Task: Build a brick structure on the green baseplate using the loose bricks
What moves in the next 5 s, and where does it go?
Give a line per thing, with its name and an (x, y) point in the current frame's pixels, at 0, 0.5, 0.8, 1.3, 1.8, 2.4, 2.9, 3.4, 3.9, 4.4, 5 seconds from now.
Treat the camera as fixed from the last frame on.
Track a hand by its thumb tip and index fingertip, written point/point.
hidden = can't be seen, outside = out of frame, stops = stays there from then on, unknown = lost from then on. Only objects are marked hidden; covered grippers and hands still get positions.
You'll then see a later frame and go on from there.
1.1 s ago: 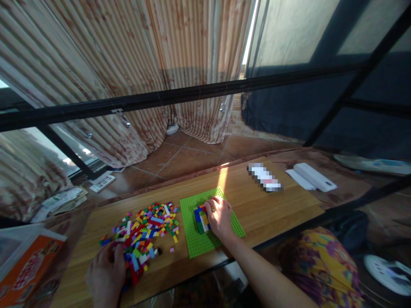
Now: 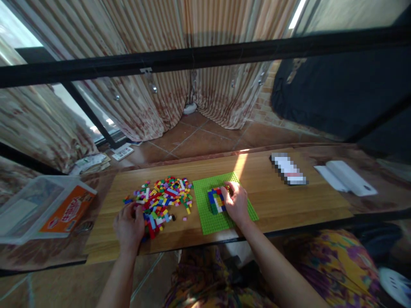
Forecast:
green baseplate with brick structure: (223, 203) (223, 203) (223, 203) (227, 203) (237, 193) (231, 200) stops
right hand: (223, 188)/(225, 184) (222, 189)/(223, 187) (220, 191)/(223, 187) (217, 206)/(229, 186) (240, 193)/(251, 177) (222, 203)/(229, 188) (218, 202)/(225, 187) stops

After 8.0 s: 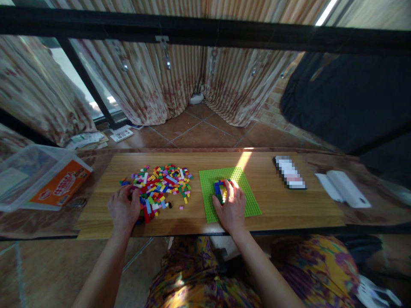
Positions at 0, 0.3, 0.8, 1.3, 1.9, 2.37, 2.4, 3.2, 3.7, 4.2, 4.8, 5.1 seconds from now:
small pink brick: (181, 208) (181, 208) (181, 208) (181, 208) (181, 208) (200, 199) (202, 198) (232, 184) stops
right hand: (216, 196)/(226, 181) (216, 196)/(226, 181) (216, 196)/(225, 181) (216, 196)/(226, 181) (209, 198)/(213, 184) (181, 211)/(180, 211) (180, 211)/(180, 211) (232, 185)/(231, 184) stops

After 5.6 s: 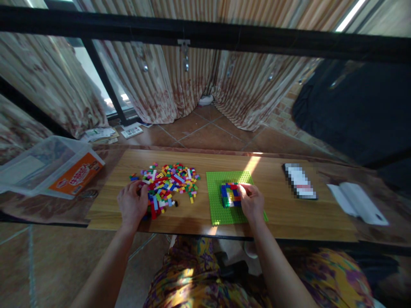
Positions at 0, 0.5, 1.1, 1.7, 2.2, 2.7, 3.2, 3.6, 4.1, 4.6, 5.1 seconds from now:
right hand: (240, 186)/(238, 187) (239, 184)/(238, 187) (240, 186)/(238, 189) (240, 185)/(238, 190) (240, 186)/(238, 190) (240, 186)/(238, 190) (241, 186)/(238, 188) (240, 185)/(238, 188) (239, 184)/(237, 188) (244, 186)/(242, 185) (190, 202)/(190, 198)

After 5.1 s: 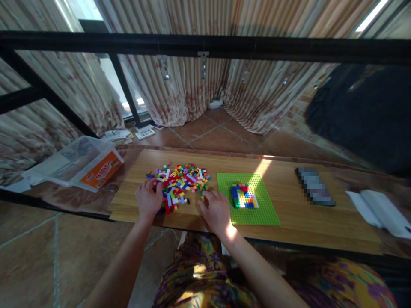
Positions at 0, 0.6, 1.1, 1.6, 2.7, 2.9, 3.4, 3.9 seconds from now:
right hand: (202, 201)/(202, 197) (210, 199)/(203, 193) (210, 201)/(203, 194) (203, 192)/(203, 191) (205, 191)/(203, 192) (204, 190)/(203, 193) (205, 194)/(201, 197) (201, 201)/(198, 200)

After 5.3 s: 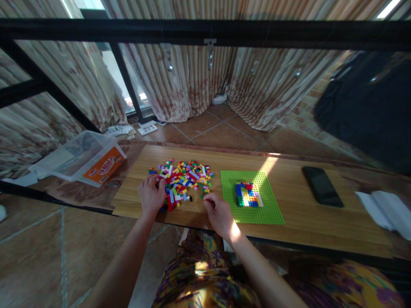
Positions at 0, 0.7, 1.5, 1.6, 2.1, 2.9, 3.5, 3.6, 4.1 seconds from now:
small red brick: (207, 200) (208, 196) (262, 184) (260, 183) (255, 181) stops
right hand: (207, 202)/(202, 202) (209, 198)/(204, 196) (261, 186)/(256, 185) (259, 185)/(255, 184) (256, 184)/(251, 183) (260, 186)/(258, 181) (212, 204)/(208, 201) (208, 204)/(206, 202) (227, 198)/(221, 194)

